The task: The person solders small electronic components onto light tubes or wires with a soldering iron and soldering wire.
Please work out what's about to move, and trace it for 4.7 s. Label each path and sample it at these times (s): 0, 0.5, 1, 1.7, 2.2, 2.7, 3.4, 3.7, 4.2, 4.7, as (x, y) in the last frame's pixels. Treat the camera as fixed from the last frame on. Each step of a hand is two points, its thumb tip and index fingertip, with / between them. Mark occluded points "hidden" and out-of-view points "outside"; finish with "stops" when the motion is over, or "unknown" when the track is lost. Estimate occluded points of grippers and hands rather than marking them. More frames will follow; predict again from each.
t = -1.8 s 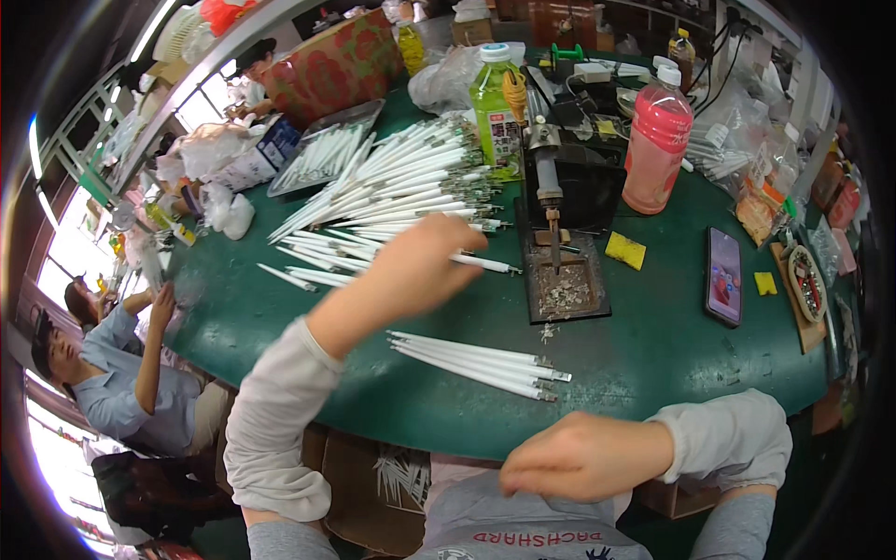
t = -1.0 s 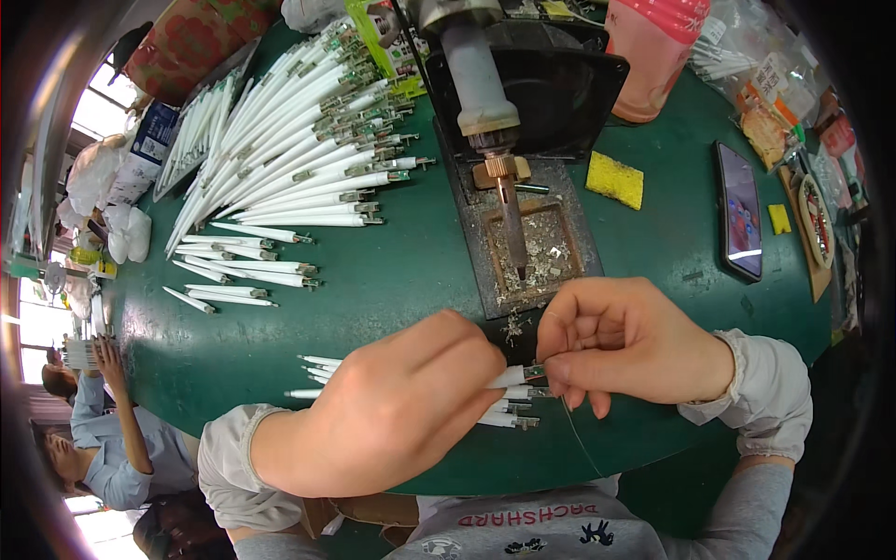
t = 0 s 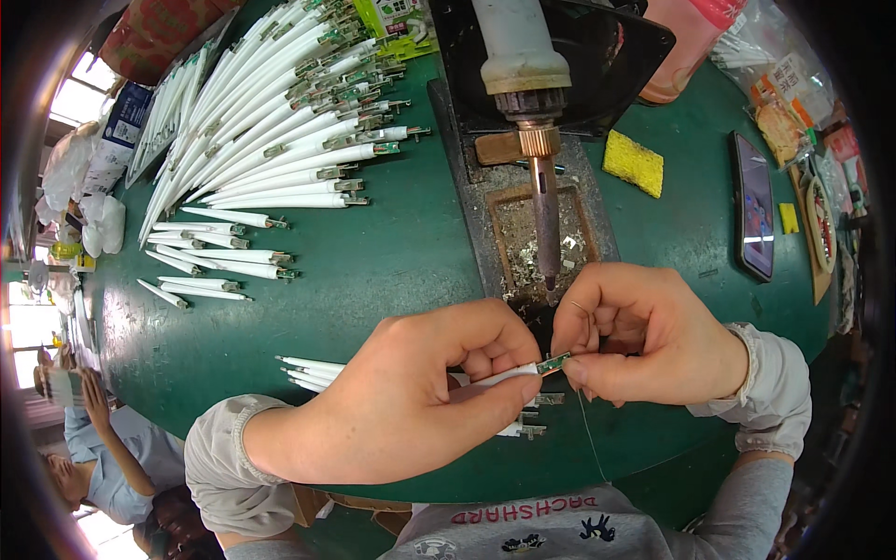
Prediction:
white stylus tube with circuit board: (497, 377) (499, 377) (487, 383) (487, 379) (490, 383) (476, 362) (469, 327) (468, 338) (464, 338) (460, 342)
thin solder wire: (581, 406) (581, 407) (581, 407) (579, 408) (584, 410) (591, 393) (620, 375) (618, 380) (616, 378) (617, 386)
left hand: (525, 391)/(520, 376) (528, 388)/(523, 373) (527, 390)/(517, 376) (524, 388)/(520, 364) (524, 395)/(522, 367) (510, 370)/(503, 357) (507, 325)/(499, 310) (511, 338)/(507, 320) (505, 335)/(501, 318) (505, 342)/(501, 325)
right hand: (572, 381)/(567, 350) (572, 380)/(568, 347) (570, 386)/(566, 352) (572, 386)/(563, 347) (572, 387)/(566, 357) (596, 341)/(575, 313) (594, 314)/(613, 304) (596, 322)/(611, 303) (591, 320)/(605, 306) (586, 328)/(598, 292)

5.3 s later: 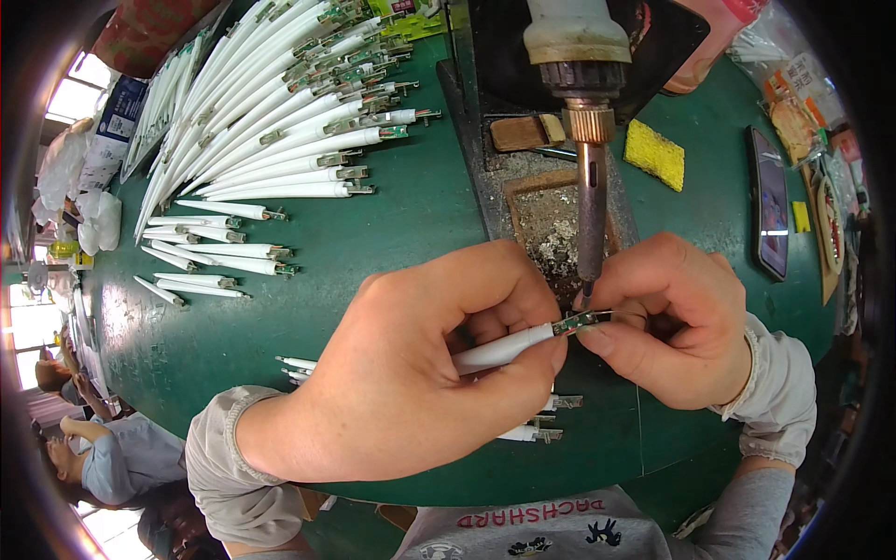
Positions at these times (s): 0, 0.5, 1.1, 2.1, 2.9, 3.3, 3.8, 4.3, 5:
white stylus tube with circuit board: (490, 353) (496, 330) (483, 338) (497, 329) (541, 299) (552, 301) (509, 313) (433, 368) (433, 368)
white stylus tube with circuit board: (286, 190) (286, 190) (286, 190) (286, 190) (286, 190) (286, 190) (286, 190) (353, 244) (509, 361)
thin solder wire: (638, 398) (635, 385) (638, 389) (631, 385) (624, 385) (630, 381) (636, 373) (639, 369) (611, 408)
left hand: (530, 359)/(528, 332) (540, 341)/(533, 316) (530, 353)/(524, 329) (539, 341)/(528, 318) (541, 321)/(520, 304) (559, 323)/(536, 301) (530, 336)/(515, 314) (384, 253)/(391, 224) (517, 379)/(540, 340)
right hand: (594, 344)/(600, 296) (624, 311)/(636, 285) (612, 329)/(621, 277) (609, 325)/(619, 284) (612, 305)/(631, 282) (622, 298)/(635, 274) (626, 286)/(639, 268) (613, 284)/(628, 275) (595, 372)/(594, 334)

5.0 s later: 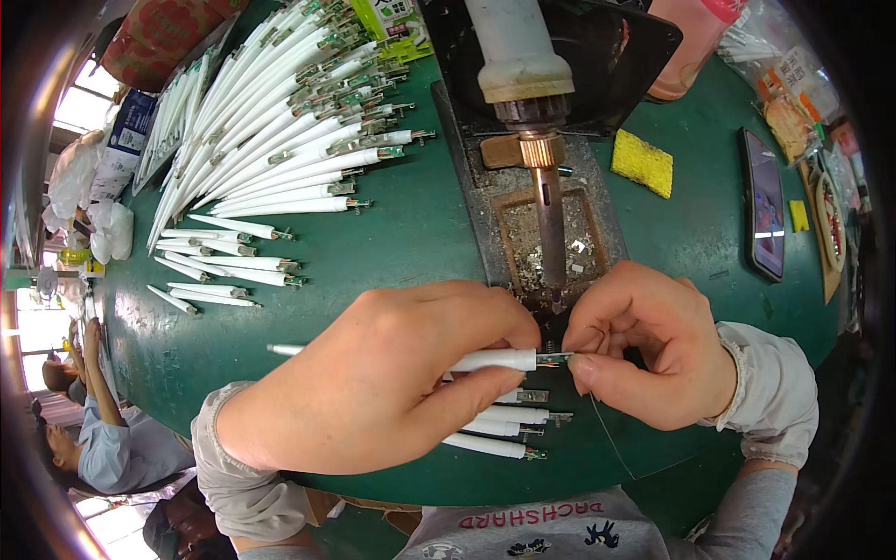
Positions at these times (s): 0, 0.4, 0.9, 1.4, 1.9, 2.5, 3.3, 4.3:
thin solder wire: (596, 409) (594, 411) (600, 426) (621, 436) (622, 444) (624, 437) (627, 432) (628, 429)
left hand: (504, 381)/(526, 344) (508, 394)/(519, 358) (510, 393)/(518, 362) (510, 387)/(515, 358) (514, 386)/(516, 362) (519, 382)/(524, 352) (518, 384)/(518, 352) (527, 378)/(523, 348)
right hand: (581, 375)/(579, 338) (574, 377)/(575, 336) (574, 383)/(574, 342) (579, 365)/(575, 338) (578, 366)/(570, 345) (574, 368)/(573, 360) (574, 362)/(578, 349) (579, 359)/(576, 350)

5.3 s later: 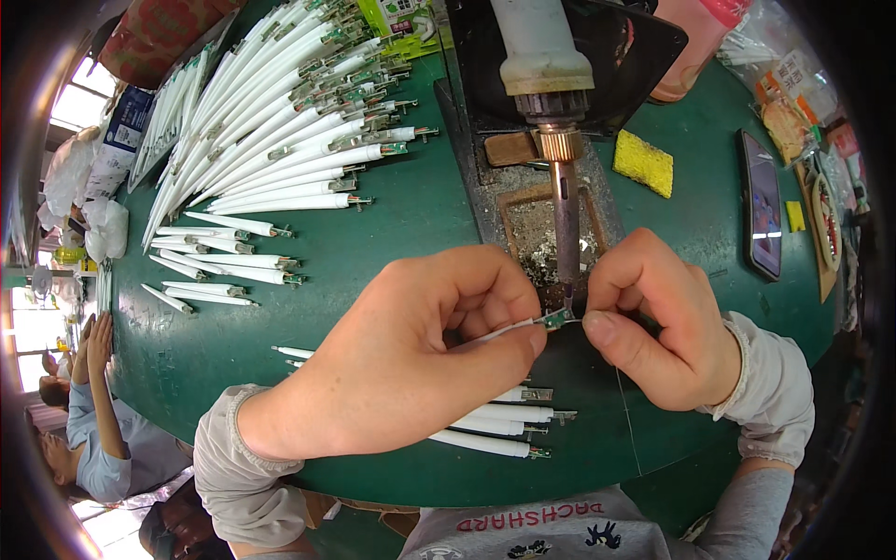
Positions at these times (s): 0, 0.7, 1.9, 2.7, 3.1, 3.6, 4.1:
white stylus tube with circuit board: (497, 332) (509, 312) (553, 369) (495, 365) (487, 331) (490, 335) (486, 350)
thin solder wire: (620, 384) (615, 383) (638, 464) (632, 433) (630, 398) (624, 387) (629, 395)
left hand: (531, 352)/(525, 331) (542, 323)/(525, 310) (546, 389)/(544, 376) (521, 381)/(524, 361) (512, 347)/(514, 320) (514, 337)/(507, 312) (524, 356)/(521, 332)
right hand: (585, 326)/(600, 301) (602, 321)/(614, 298) (604, 392)/(588, 389) (576, 357)/(582, 343) (607, 345)/(618, 311) (604, 327)/(622, 305) (612, 335)/(626, 310)

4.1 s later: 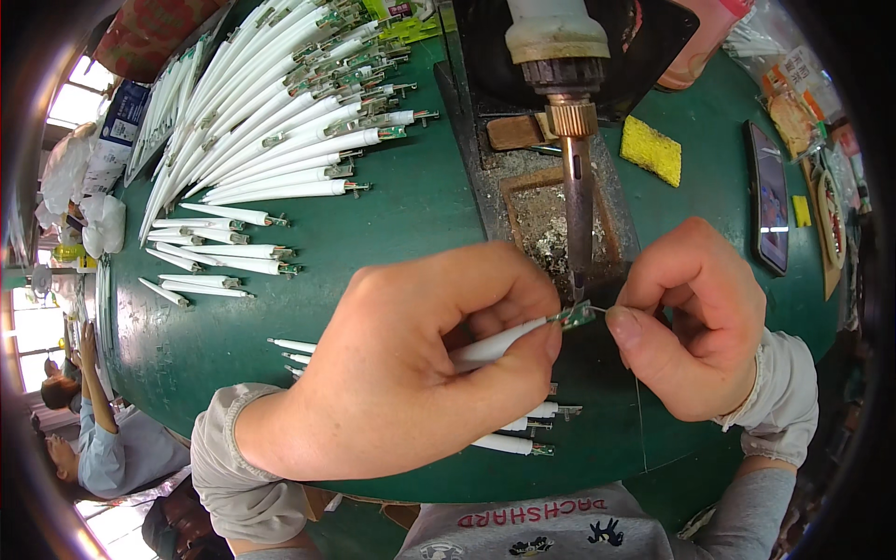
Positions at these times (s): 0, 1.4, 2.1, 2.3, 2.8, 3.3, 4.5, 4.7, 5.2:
white stylus tube with circuit board: (490, 344) (319, 308) stops
white stylus tube with circuit board: (232, 213) (243, 222) (514, 349) (517, 358) (521, 360) (512, 360) (493, 328) (491, 330) (483, 325)
thin solder wire: (638, 392) (631, 379) (614, 395) (603, 395) (607, 400) (601, 400) (614, 404) (615, 404) (630, 408)
left hand: (529, 349)/(526, 324) (252, 225)/(257, 202) (490, 364)/(501, 330) (527, 375)/(528, 346) (550, 363)/(543, 349) (533, 369)/(536, 346) (514, 331)/(510, 310) stops
right hand: (621, 328)/(637, 302) (589, 313)/(605, 302) (599, 348)/(596, 303) (592, 347)/(597, 320) (594, 354)/(598, 331) (589, 357)/(586, 322) (600, 321)/(610, 318) (607, 319)/(617, 317) (618, 313)/(627, 314)

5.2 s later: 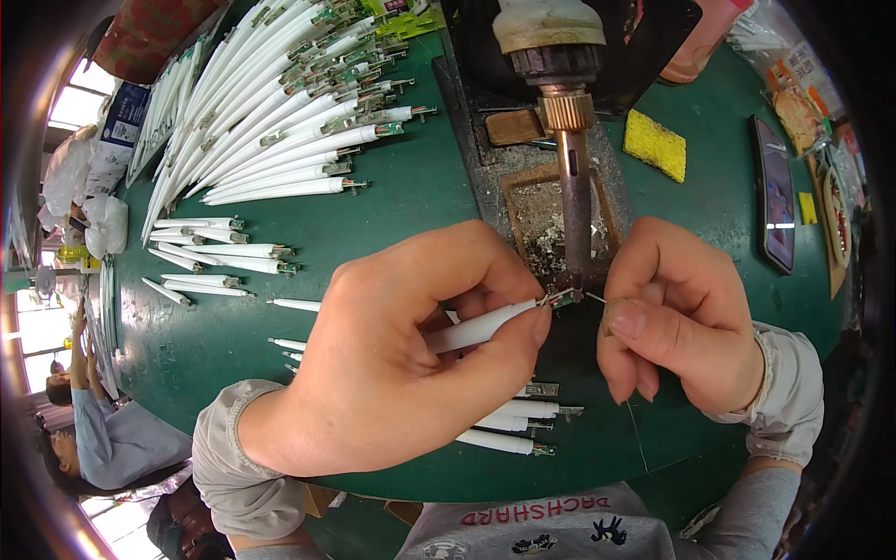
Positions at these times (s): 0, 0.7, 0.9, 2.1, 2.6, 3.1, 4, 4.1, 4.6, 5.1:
white stylus tube with circuit board: (297, 304) (297, 304) (297, 304) (297, 304) (297, 304) (297, 304) (297, 304) (297, 304) (296, 332) hidden
white stylus tube with circuit board: (476, 328) (482, 327) (491, 320) (537, 379) (503, 324) (536, 291) (482, 319) (447, 317) (323, 329) hidden
thin solder wire: (630, 412) (625, 409) (635, 412) (648, 455) (622, 397) (619, 394) (639, 385) (641, 386) hidden hidden
small bunch of white stylus tubes: (504, 423) (504, 423) (504, 423) (504, 423) (504, 423) (504, 423) (504, 423) (504, 423) (449, 436) (376, 428)
left hand: (507, 334)/(506, 312) (530, 336)/(521, 314) (523, 340)/(513, 319) (523, 416)/(546, 380) (531, 351)/(531, 318) (544, 316)/(530, 294) (511, 334)/(509, 315) (484, 325)/(486, 303) (482, 446)/(520, 359) (538, 462)/(561, 394)
right hand: (619, 314)/(629, 315) (611, 316)/(621, 316) (620, 319)/(629, 314) (588, 387)/(594, 379) (622, 332)/(628, 305) (618, 308)/(627, 291) (619, 294)/(627, 293) (620, 306)/(631, 304) (770, 273)/(767, 251) unknown

